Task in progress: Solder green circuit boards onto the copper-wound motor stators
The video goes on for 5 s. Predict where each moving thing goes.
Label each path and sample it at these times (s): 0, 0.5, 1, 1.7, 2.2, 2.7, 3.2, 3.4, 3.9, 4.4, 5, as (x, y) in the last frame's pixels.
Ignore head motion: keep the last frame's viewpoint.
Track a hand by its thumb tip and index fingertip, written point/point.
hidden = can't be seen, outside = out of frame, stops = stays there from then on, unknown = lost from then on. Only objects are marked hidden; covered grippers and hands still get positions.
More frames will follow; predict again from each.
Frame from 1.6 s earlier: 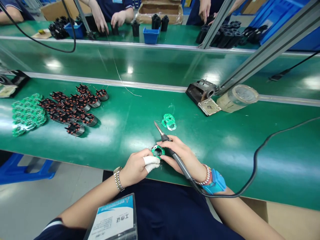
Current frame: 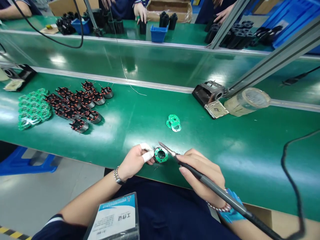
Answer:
left hand: (155, 151)/(153, 154) (155, 152)/(152, 155) (156, 152)/(152, 154) (152, 156)/(153, 159) (162, 156)/(158, 156) (161, 157)/(157, 156) (159, 153)/(154, 154) (156, 152)/(153, 154) (157, 152)/(153, 154) (156, 151)/(153, 153) (153, 152)/(153, 146)
right hand: (181, 167)/(176, 159) (180, 168)/(172, 166) (181, 162)/(174, 156) (162, 159)/(163, 149) (165, 155)/(164, 148) (162, 151)/(159, 151) (176, 157)/(173, 157) (182, 168)/(176, 160) (180, 169)/(173, 168) (185, 171)/(178, 167) (161, 161)/(162, 150)

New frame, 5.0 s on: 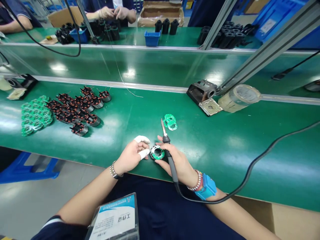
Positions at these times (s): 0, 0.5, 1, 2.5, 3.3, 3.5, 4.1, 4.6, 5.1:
stator with green circuit board: (157, 153) (157, 153) (157, 153) (157, 153) (157, 153) (157, 153) (154, 107) stops
copper-wound motor stator: (105, 97) (105, 97) (105, 97) (105, 97) (105, 97) (105, 97) (105, 97) (111, 100) (138, 143)
green ring circuit board: hidden hidden hidden hidden hidden hidden (168, 122) (169, 123) (172, 151)
left hand: (150, 150)/(150, 145) (146, 152)/(149, 152) (149, 156)/(154, 151) (152, 159)/(156, 152) (153, 148)/(154, 148) (154, 155)/(158, 153) (153, 115)/(149, 98) (120, 103)/(115, 101) (137, 156)/(131, 133)
right hand: (158, 159)/(158, 148) (158, 158)/(158, 148) (157, 157)/(159, 147) (161, 155)/(162, 142) (162, 155)/(163, 144) (162, 155)/(163, 144) (171, 128)/(170, 118) (172, 132)/(172, 122) (173, 154)/(171, 146)

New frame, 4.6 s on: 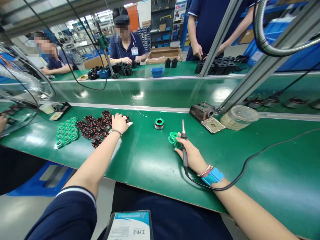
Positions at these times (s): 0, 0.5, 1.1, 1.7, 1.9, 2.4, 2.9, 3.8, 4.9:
copper-wound motor stator: (126, 120) (147, 158) (158, 171) (157, 165) (158, 164) (158, 162) (158, 162) (157, 163) (165, 166)
green ring circuit board: (175, 141) (179, 167) (169, 167) (171, 167) (171, 167) (171, 167) (171, 167) (171, 167) (182, 169)
left hand: (132, 122)/(128, 121) (145, 170)/(141, 148) (161, 180)/(159, 164) (157, 168)/(163, 163) (157, 168)/(164, 162) (157, 168)/(164, 159) (157, 167)/(164, 161) (156, 168)/(164, 161) (167, 174)/(168, 156)
right hand: (177, 149)/(176, 140) (180, 170)/(177, 162) (172, 170)/(171, 166) (192, 176)/(186, 170) (191, 174)/(187, 172) (187, 174)/(183, 173) (186, 174)/(182, 172) (196, 172)/(191, 168) (185, 163)/(186, 159)

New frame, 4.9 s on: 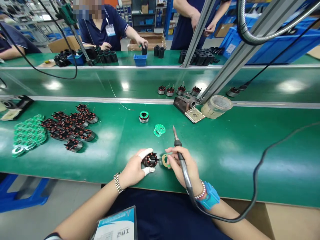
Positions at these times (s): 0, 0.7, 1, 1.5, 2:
green ring circuit board: (167, 161) (157, 157) (152, 158) stops
right hand: (169, 156)/(170, 151) (155, 162)/(159, 146) (150, 164)/(151, 149) (150, 164)/(150, 153) (148, 165)/(146, 152)

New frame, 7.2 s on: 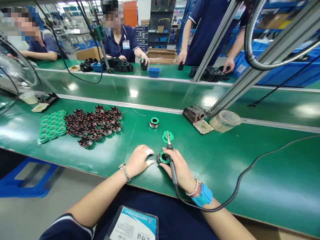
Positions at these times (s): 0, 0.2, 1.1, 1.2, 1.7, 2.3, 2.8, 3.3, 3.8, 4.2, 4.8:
copper-wound motor stator: (163, 159) (162, 159) (158, 161) (157, 161) (160, 161) (160, 161) (160, 161) (160, 160) (156, 162) stops
green ring circuit board: (164, 157) (163, 157) (158, 160) (157, 159) (161, 160) (161, 160) (161, 160) (160, 159) (156, 162) stops
left hand: (154, 159)/(154, 155) (153, 157)/(154, 156) (158, 155)/(154, 157) (158, 155)/(155, 157) (158, 155)/(154, 156) (158, 155)/(154, 156) (158, 155)/(154, 156) (157, 172)/(161, 169) (155, 159)/(152, 160) stops
right hand: (163, 161)/(163, 152) (165, 161)/(163, 154) (159, 154)/(155, 153) (160, 155)/(155, 154) (177, 164)/(172, 157) (175, 166)/(169, 163) (175, 158)/(172, 155) (164, 162)/(162, 154) (159, 163)/(155, 158) (165, 161)/(162, 160) (172, 168)/(166, 166)

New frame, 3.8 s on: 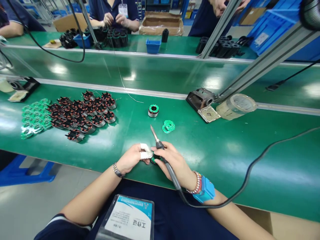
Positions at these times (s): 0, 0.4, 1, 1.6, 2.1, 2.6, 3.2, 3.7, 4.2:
left hand: (154, 155)/(150, 155) (155, 152)/(151, 154) (153, 152)/(150, 154) (153, 153)/(150, 153) (153, 151)/(151, 154) (155, 165)/(153, 166) (155, 160)/(151, 160) (151, 156)/(149, 157) (150, 156)/(149, 157)
right hand: (158, 159)/(154, 154) (166, 158)/(163, 157) (175, 167)/(167, 165) (174, 167)/(167, 166) (162, 161)/(156, 156) (159, 162)/(155, 153) (156, 157)/(150, 156) (171, 164)/(166, 158) (172, 173)/(163, 170)

